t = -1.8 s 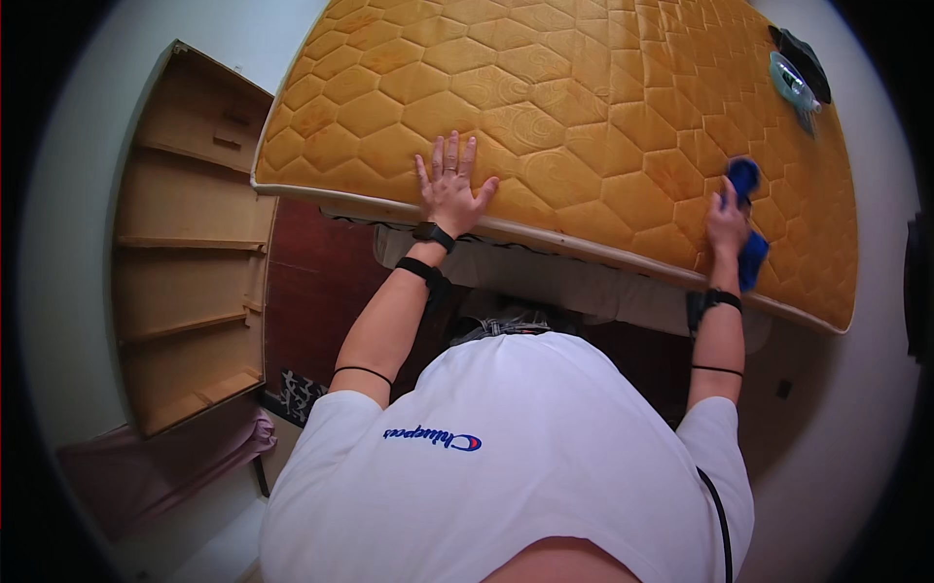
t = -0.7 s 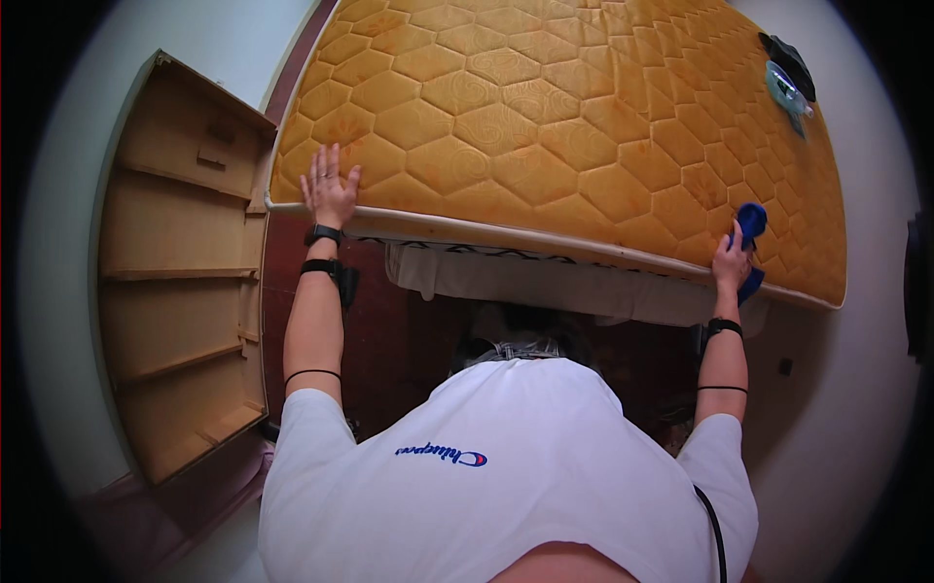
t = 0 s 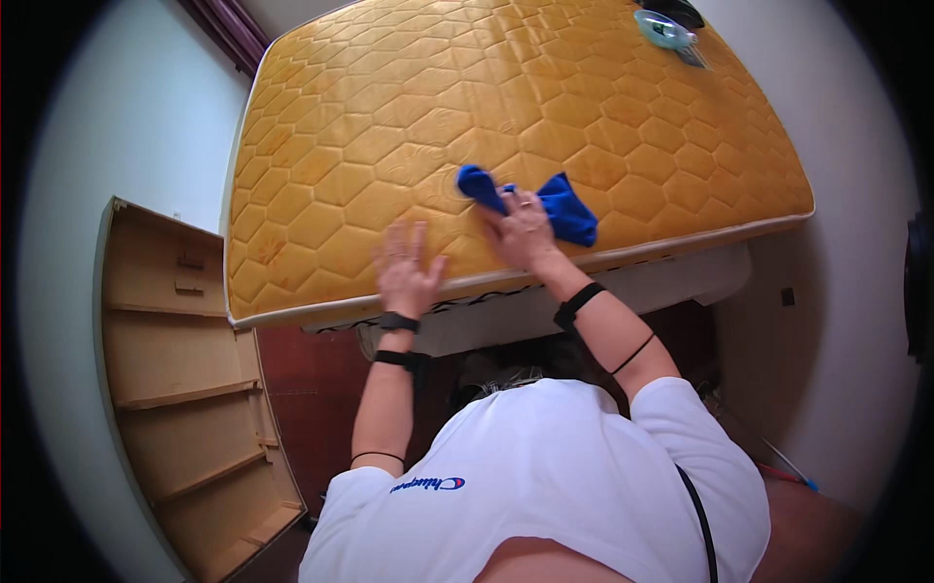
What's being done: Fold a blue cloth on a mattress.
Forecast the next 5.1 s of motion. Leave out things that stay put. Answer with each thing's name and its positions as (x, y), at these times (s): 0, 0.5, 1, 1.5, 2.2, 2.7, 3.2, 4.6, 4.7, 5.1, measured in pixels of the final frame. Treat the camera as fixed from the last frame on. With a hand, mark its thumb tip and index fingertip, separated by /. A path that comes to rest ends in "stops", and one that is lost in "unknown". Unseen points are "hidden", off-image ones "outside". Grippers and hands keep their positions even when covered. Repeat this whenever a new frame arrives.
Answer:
blue cloth: (537, 206) (704, 210) (715, 194) (684, 199) (557, 210) (503, 208) (491, 214) (479, 132) (483, 125) (503, 163)
left hand: (432, 255)/(412, 221) (423, 228)/(392, 209) (532, 226)/(516, 191) (486, 231)/(457, 208) (510, 221)/(504, 202) (424, 203)/(425, 185) (484, 240)/(452, 213) (312, 98)/(303, 94) (307, 99)/(300, 94) (376, 241)/(377, 234)
right hand: (496, 221)/(486, 198) (672, 190)/(675, 172) (685, 186)/(685, 168) (653, 193)/(653, 171) (574, 238)/(568, 187) (615, 181)/(601, 168) (545, 212)/(545, 177) (621, 105)/(621, 94) (627, 83)/(630, 72) (657, 178)/(657, 168)

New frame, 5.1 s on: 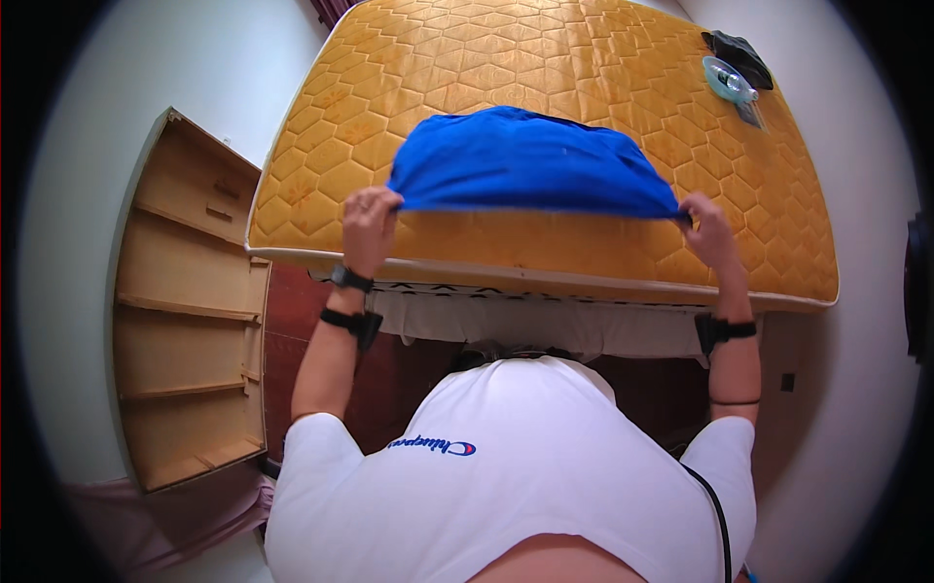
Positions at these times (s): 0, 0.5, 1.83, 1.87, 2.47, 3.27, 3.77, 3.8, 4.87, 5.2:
blue cloth: (528, 165) (535, 224) (514, 217) (513, 214) (517, 159) (514, 237) (523, 209) (523, 206) (628, 267) (640, 257)
left hand: (395, 206)/(397, 200) (517, 214)/(500, 176) (484, 216)/(474, 183) (486, 211)/(476, 178) (504, 160)/(496, 129) (493, 260)/(480, 222) (512, 217)/(509, 182) (512, 214)/(508, 179) (620, 279)/(619, 246) (632, 260)/(636, 229)
right hand: (680, 220)/(682, 210) (580, 214)/(580, 175) (538, 231)/(547, 191) (536, 227)/(545, 187) (516, 167)/(525, 133) (531, 259)/(551, 218) (529, 221)/(537, 185) (529, 217)/(537, 183) (629, 280)/(638, 251) (635, 270)/(645, 242)

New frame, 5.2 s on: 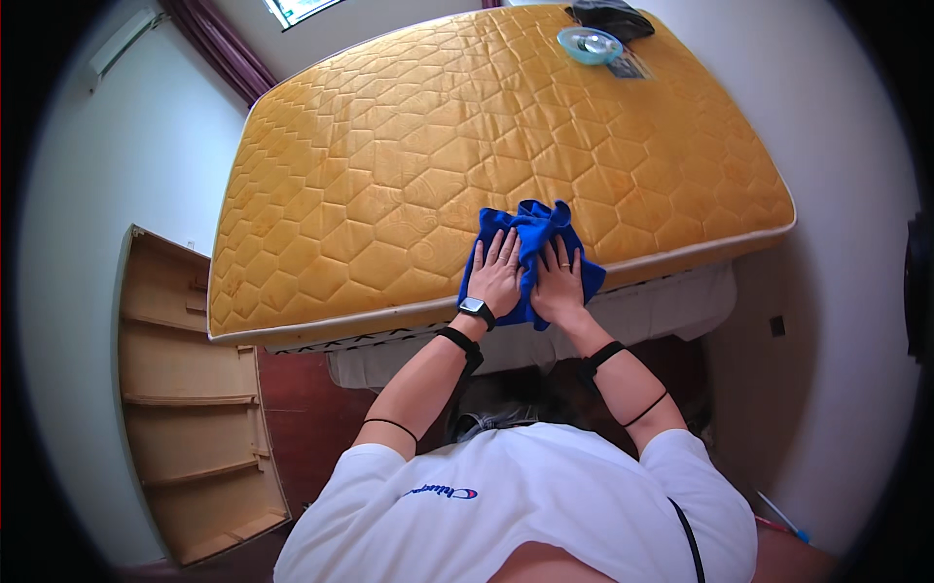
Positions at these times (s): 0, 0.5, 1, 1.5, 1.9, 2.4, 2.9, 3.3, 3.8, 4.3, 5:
blue cloth: (531, 262) (501, 261) (463, 275) (519, 243) (612, 232) (610, 233) (572, 245) (569, 246) (626, 227) (684, 225) (677, 219)
left hand: (521, 268)/(516, 235) (486, 277)/(472, 245) (451, 296)/(438, 265) (510, 249)/(492, 219) (609, 247)/(595, 211) (598, 254)/(594, 220) (560, 264)/(551, 230) (561, 265)/(553, 233) (625, 248)/(616, 214) (681, 245)/(677, 217) (672, 232)/(664, 207)
right hand: (530, 277)/(535, 245) (505, 276)/(510, 241) (460, 295)/(459, 262) (523, 250)/(525, 218) (621, 250)/(629, 217) (608, 246)/(622, 216) (569, 261)/(577, 227) (569, 260)/(571, 229) (637, 238)/(634, 209) (692, 237)/(695, 212) (678, 227)/(679, 193)

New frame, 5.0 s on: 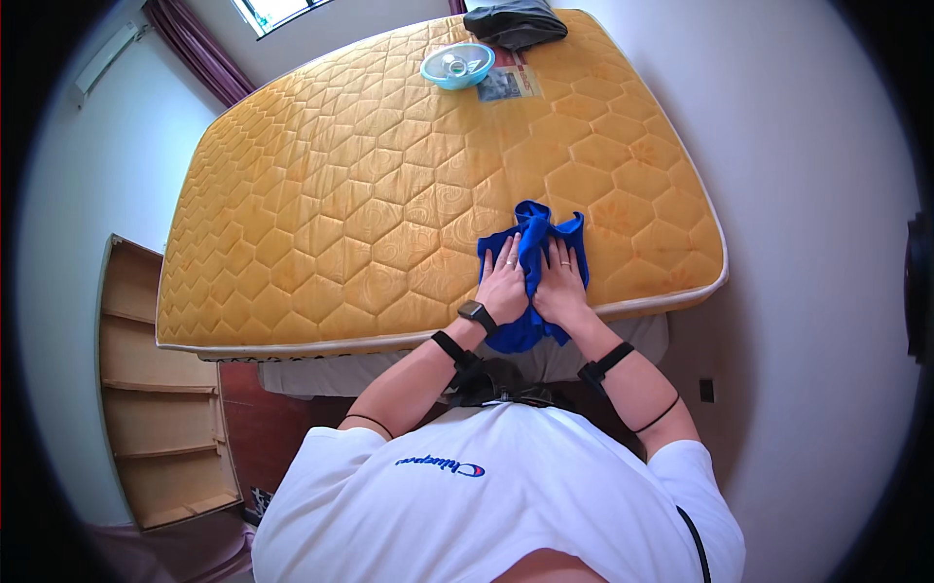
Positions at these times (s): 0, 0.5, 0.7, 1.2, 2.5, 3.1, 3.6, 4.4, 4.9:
blue cloth: (533, 271) (518, 206) (515, 188) (512, 153) (525, 221) (549, 279) (596, 264) (578, 185) (558, 158)
left hand: (521, 287)/(521, 256) (512, 210)/(501, 176) (510, 183)/(501, 154) (507, 146)/(499, 121) (518, 229)/(513, 202) (538, 302)/(543, 267) (590, 282)/(589, 248) (579, 184)/(557, 156) (557, 153)/(539, 129)
right hand: (531, 281)/(538, 240) (518, 204)/(529, 170) (514, 182)/(526, 151) (513, 145)/(522, 120) (531, 221)/(539, 187) (552, 288)/(563, 250) (602, 266)/(616, 229) unknown

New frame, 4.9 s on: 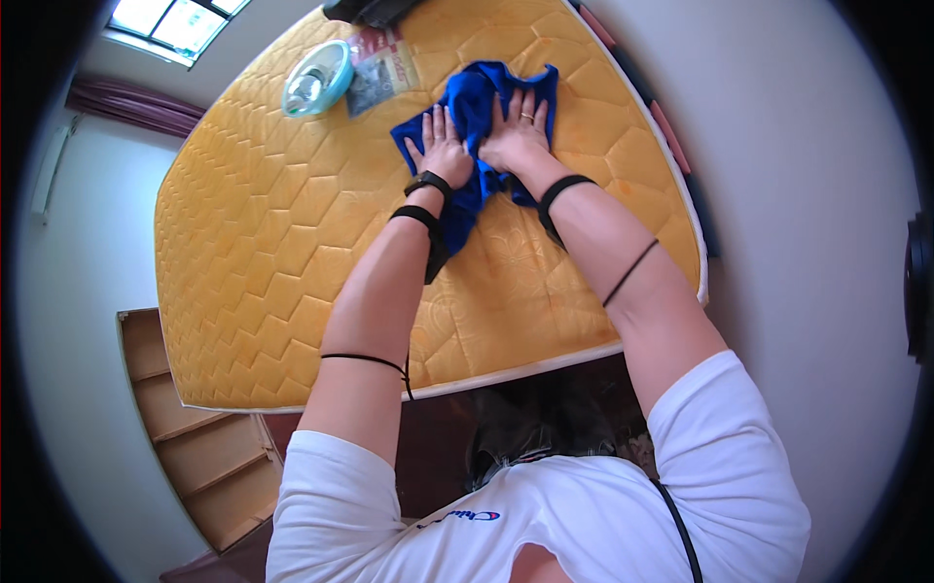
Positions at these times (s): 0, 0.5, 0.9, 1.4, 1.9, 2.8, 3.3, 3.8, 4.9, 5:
blue cloth: (473, 143) (473, 133) (507, 186) (599, 291) (599, 237) (583, 223) (399, 343) (303, 365) (334, 356) (332, 355)
left hand: (471, 137)/(444, 108) (470, 127)/(444, 101) (510, 201)/(489, 167) (592, 330)/(572, 282) (597, 288)/(583, 251) (568, 274)/(552, 232) (374, 359)/(356, 336) (280, 379)/(264, 372) (349, 370)/(329, 338) (348, 370)/(330, 337)
right hand: (478, 133)/(501, 91) (474, 124)/(496, 81) (518, 187)/(533, 141) (619, 295)/(645, 248) (596, 189)/(623, 139) (604, 177)/(594, 131) (421, 348)/(414, 311) (316, 362)/(298, 328) (345, 374)/(330, 344) (344, 375)/(329, 344)

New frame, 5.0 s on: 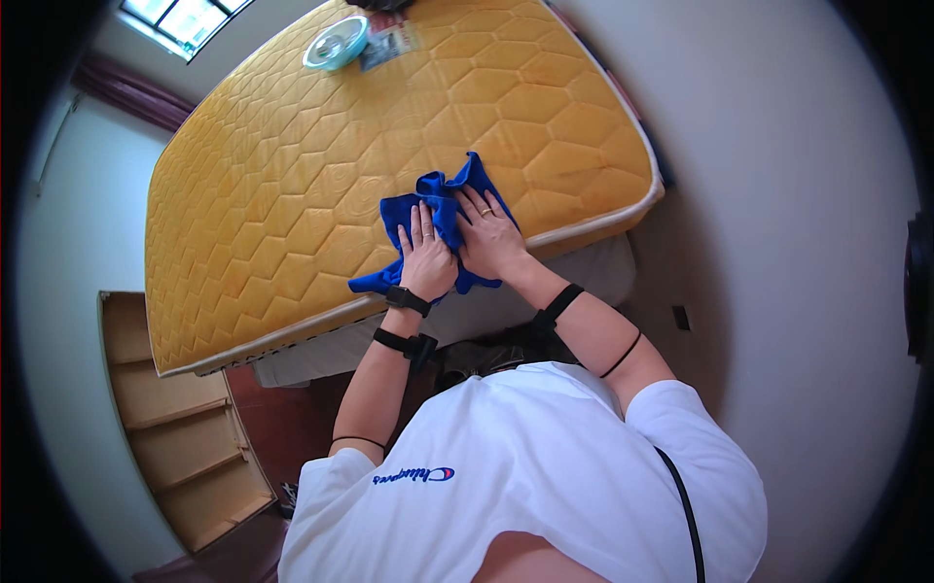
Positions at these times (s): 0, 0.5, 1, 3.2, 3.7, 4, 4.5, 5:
blue cloth: (442, 227) (491, 222) (410, 251) (340, 278) (287, 300) (274, 303) (287, 311) (325, 303)
left hand: (451, 254)/(436, 214) (489, 253)/(483, 195) (413, 281)/(390, 247) (346, 304)/(320, 269) (271, 301)/(245, 290) (266, 307)/(244, 295) (294, 327)/(271, 315) (349, 327)/(327, 308)
right hand: (461, 244)/(452, 206) (506, 239)/(508, 193) (420, 263)/(414, 221) (352, 304)/(348, 270) (303, 321)/(297, 287) (280, 324)/(273, 292) (304, 339)/(282, 315) (354, 333)/(324, 313)

